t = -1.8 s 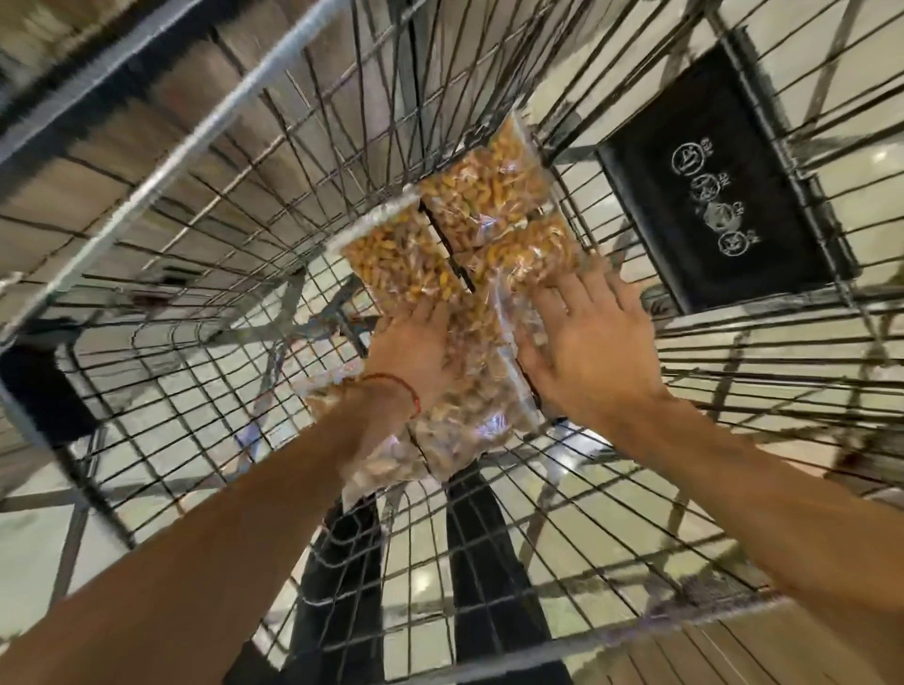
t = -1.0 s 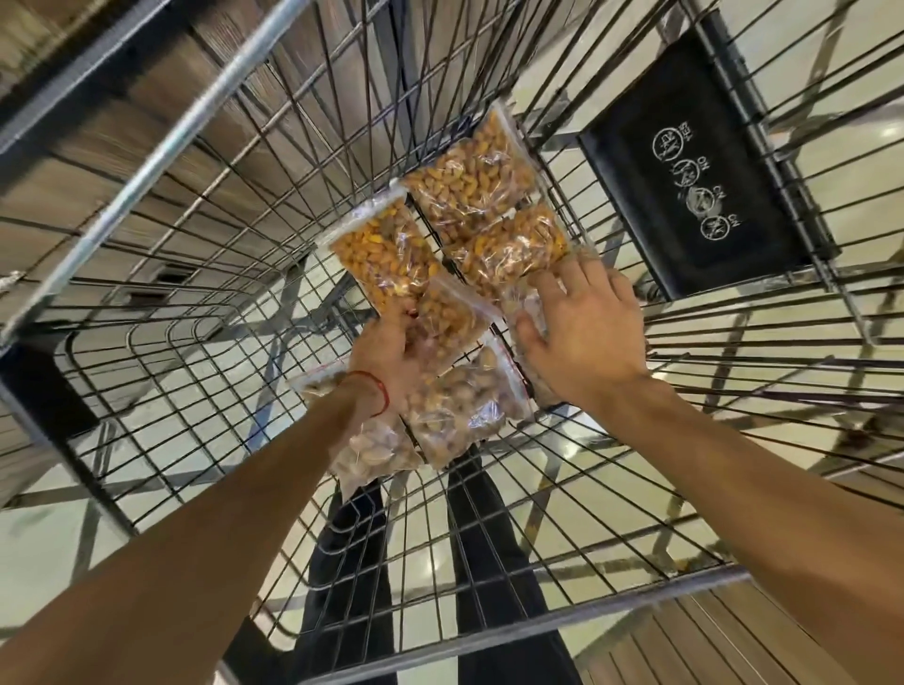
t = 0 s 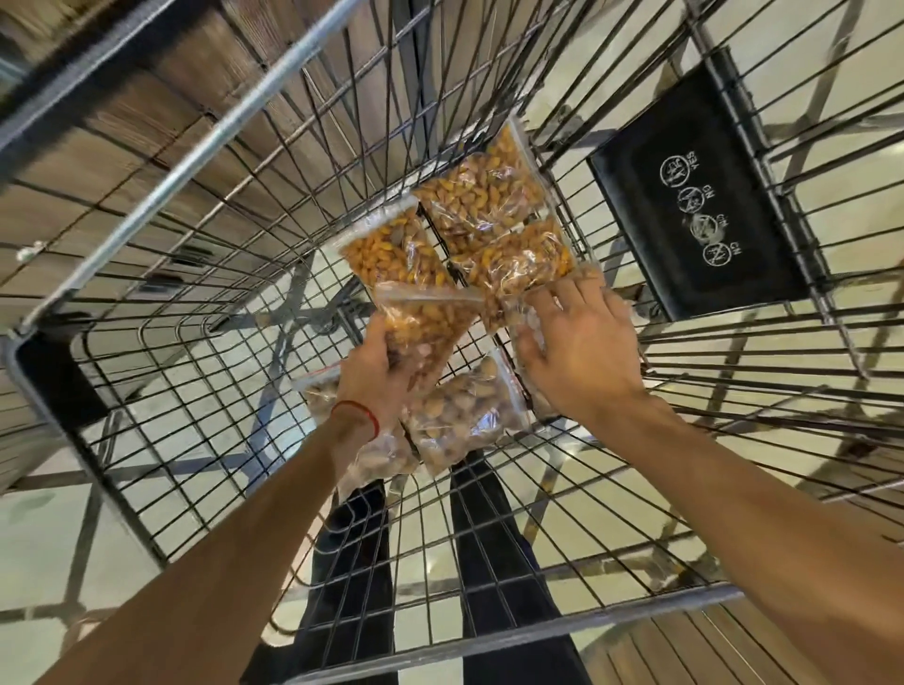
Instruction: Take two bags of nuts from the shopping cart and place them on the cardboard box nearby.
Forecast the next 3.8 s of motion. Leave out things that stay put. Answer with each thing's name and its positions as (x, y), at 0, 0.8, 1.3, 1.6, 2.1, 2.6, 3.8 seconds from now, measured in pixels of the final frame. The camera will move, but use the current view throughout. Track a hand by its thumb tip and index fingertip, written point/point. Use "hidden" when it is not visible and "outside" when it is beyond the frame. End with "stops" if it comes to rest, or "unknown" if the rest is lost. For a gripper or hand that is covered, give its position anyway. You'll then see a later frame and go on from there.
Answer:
clear bag of almonds: (421, 331) (320, 343) (292, 350) (284, 360) (221, 378) (3, 459) hidden
clear bag of almonds: (394, 253) (398, 272) (395, 287) (389, 291) (404, 319) (296, 397) outside
left hand: (421, 347)/(402, 316) (340, 332)/(344, 328) (316, 339)/(315, 330) (312, 351)/(309, 338) (273, 356)/(256, 343) (70, 419)/(107, 362) unknown
right hand: (526, 327)/(543, 305) (403, 294)/(440, 262) (381, 301)/(420, 266) (353, 300)/(400, 278) (383, 318)/(419, 294) (226, 388)/(291, 325) unknown

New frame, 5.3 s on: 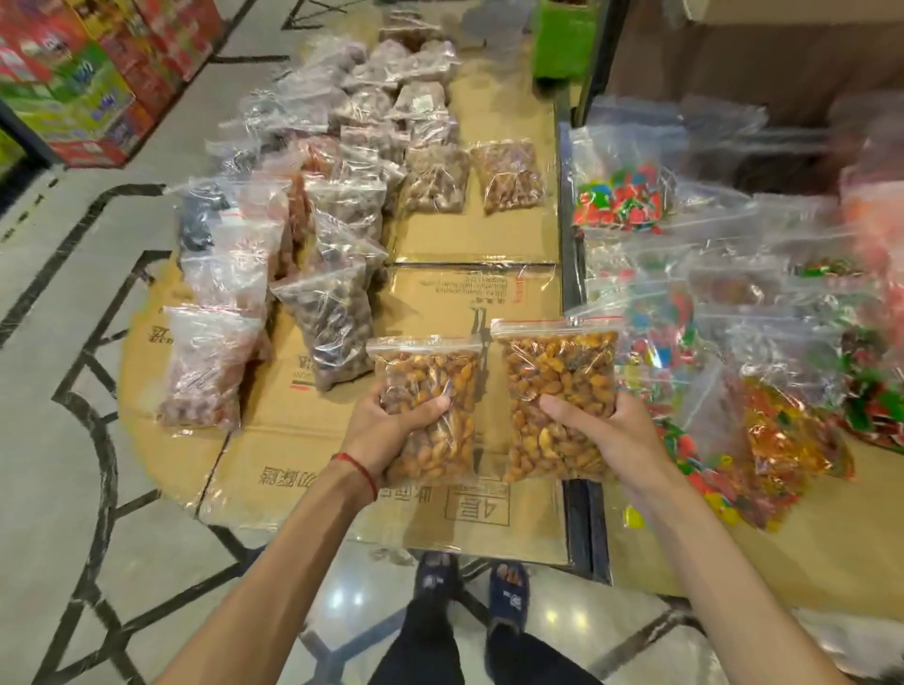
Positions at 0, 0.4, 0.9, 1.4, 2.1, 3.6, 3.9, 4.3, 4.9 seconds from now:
clear bag of almonds: (428, 410) (453, 300) (505, 204) (516, 193) (512, 184) (512, 184) (512, 184) (512, 184) hidden
clear bag of almonds: (559, 401) (560, 332) (585, 292) (573, 302) (533, 226) (502, 269) stops
left hand: (454, 407)/(423, 378) (465, 292)/(462, 295) (519, 192)/(513, 200) (523, 178)/(500, 174) (461, 258)/(451, 240) (454, 317)/(447, 300) (471, 349)/(467, 322) (544, 433)/(548, 388) outside
right hand: (544, 407)/(552, 386) (534, 314)/(548, 308) (561, 260)/(577, 261) (557, 267)/(569, 268) (519, 203)/(535, 202) (521, 309)/(535, 284) (543, 364)/(567, 335) (598, 478)/(639, 452) outside

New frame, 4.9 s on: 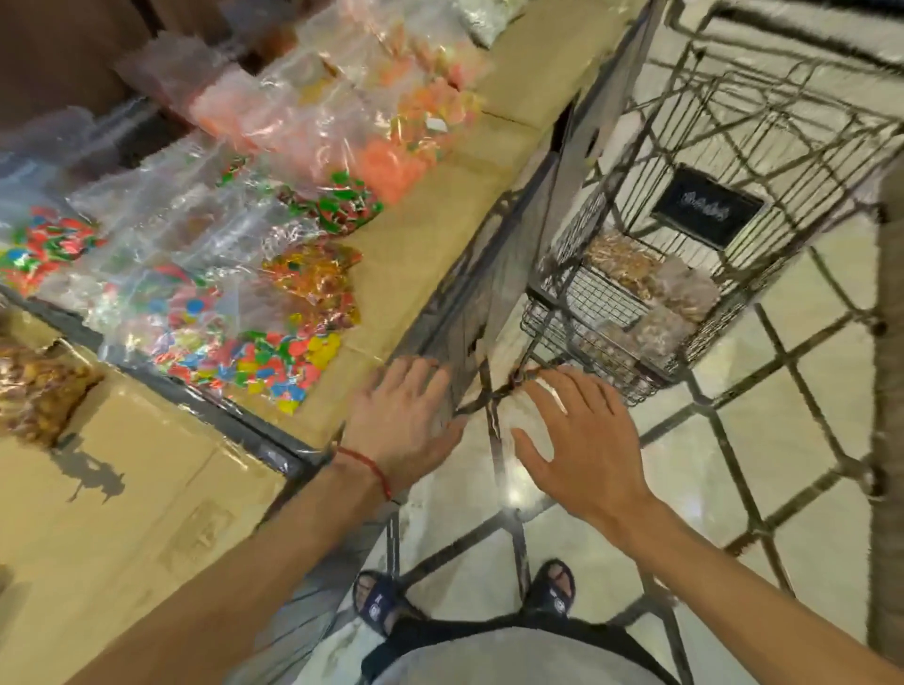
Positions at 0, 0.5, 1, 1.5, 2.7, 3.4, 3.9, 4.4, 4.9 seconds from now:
clear bag of almonds: (610, 253) (610, 253) (610, 253) (610, 253) (610, 253) (607, 248) (605, 248) (606, 244) (630, 234)
left hand: (464, 416)/(442, 375) (709, 389)/(674, 351) (755, 277)/(723, 259) (746, 216)/(714, 204) (660, 223)/(633, 226) (632, 255)/(608, 259) stops
right hand: (520, 425)/(535, 386) (759, 399)/(771, 368) (813, 282)/(817, 263) (789, 211)/(786, 196) (679, 219)/(667, 218) (623, 243)/(620, 241) (615, 235)/(615, 242) (611, 232)/(613, 242) (638, 213)/(631, 231)

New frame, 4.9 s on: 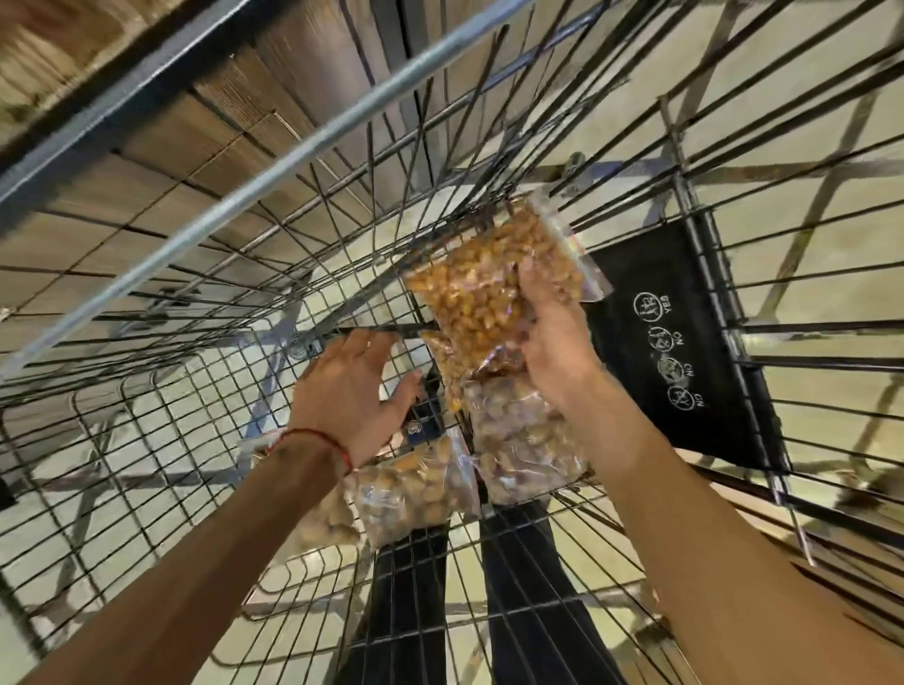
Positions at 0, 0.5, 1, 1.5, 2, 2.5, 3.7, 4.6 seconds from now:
clear bag of almonds: (497, 282) (561, 389) (565, 389) (559, 396) (551, 418) (525, 525) outside hidden
clear bag of almonds: (452, 364) (482, 345) (491, 344) (440, 360) (402, 380) (213, 662) hidden hidden
left hand: (417, 365)/(390, 330) (465, 348)/(451, 315) (487, 356)/(460, 345) (444, 375)/(405, 349) (435, 393)/(413, 373) (327, 553)/(322, 485) unknown
right hand: (516, 264)/(508, 274) (546, 358)/(543, 362) (547, 359)/(548, 364) (543, 363)/(547, 366) (527, 388)/(537, 381) (540, 498)/(500, 474) unknown

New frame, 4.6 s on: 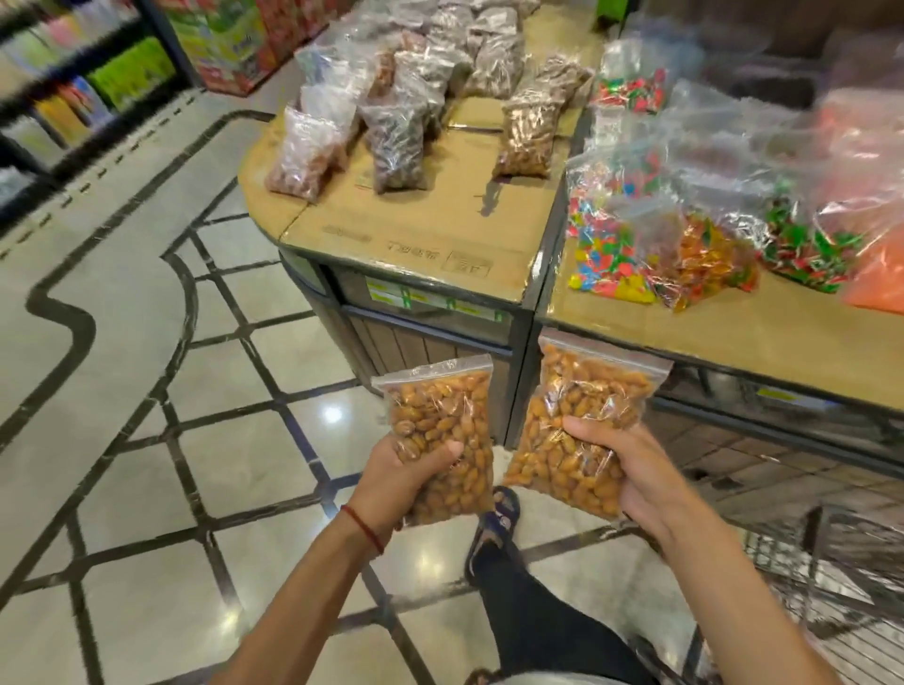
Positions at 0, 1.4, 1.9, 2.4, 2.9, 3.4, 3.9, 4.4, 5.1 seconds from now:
clear bag of almonds: (585, 427) (551, 239) (538, 243) (541, 230) (520, 191) (522, 200) stops
clear bag of almonds: (442, 441) (521, 119) (519, 129) (526, 102) (526, 102) (526, 102) (526, 102) (526, 102) hidden
left hand: (459, 447)/(449, 424) (533, 141)/(531, 128) (520, 161)/(511, 143) (464, 191)/(473, 168) (441, 195)/(445, 172) (445, 201)/(450, 178) (462, 196)/(469, 176) (500, 254)/(520, 235) (671, 583)/(723, 562)
right hand: (559, 428)/(561, 398) (515, 155)/(555, 195) (502, 186)/(519, 184) (515, 181)/(521, 183) (496, 152)/(508, 151) (516, 170)/(554, 146) (514, 212)/(537, 198) (539, 290)/(569, 282) (690, 663)/(750, 675)

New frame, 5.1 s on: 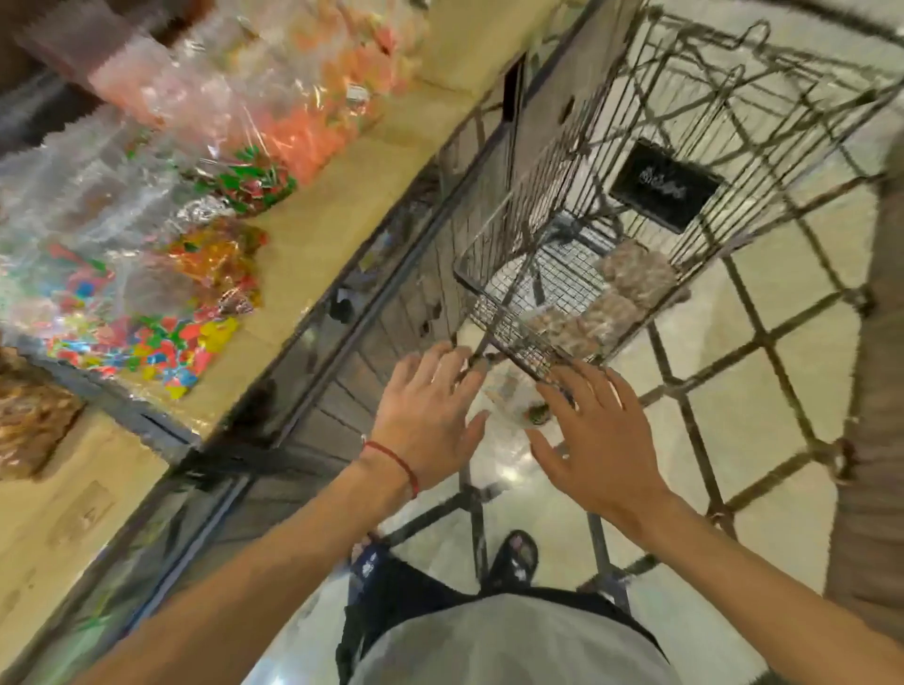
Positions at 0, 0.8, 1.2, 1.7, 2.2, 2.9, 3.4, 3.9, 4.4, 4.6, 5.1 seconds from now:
clear bag of pale in-shell nuts: (548, 325) (548, 325) (548, 325) (548, 325) (548, 325) (548, 325) (552, 331) (553, 335) (557, 333) (556, 331) (576, 290)
clear bag of pale in-shell nuts: (600, 323) (600, 323) (600, 323) (600, 323) (600, 323) (599, 324) (602, 335) (601, 313) (613, 297) (616, 296) (640, 245)
left hand: (481, 419)/(472, 371) (643, 273)/(641, 241) (690, 234)/(678, 206) (698, 231)/(664, 216) (624, 248)/(590, 242) (575, 297)/(548, 306) (576, 325)/(556, 344) (568, 310)/(540, 355) (575, 319)/(561, 335) (576, 317)/(558, 333) (599, 268)/(575, 283)
right hand: (535, 424)/(545, 383) (716, 281)/(732, 259) (757, 219)/(763, 202) (764, 184)/(756, 173) (660, 204)/(654, 201) (601, 306)/(579, 303) (622, 323)/(594, 321) (606, 306)/(596, 297) (602, 280)/(601, 295) (604, 274)/(602, 289) (627, 218)/(621, 241)

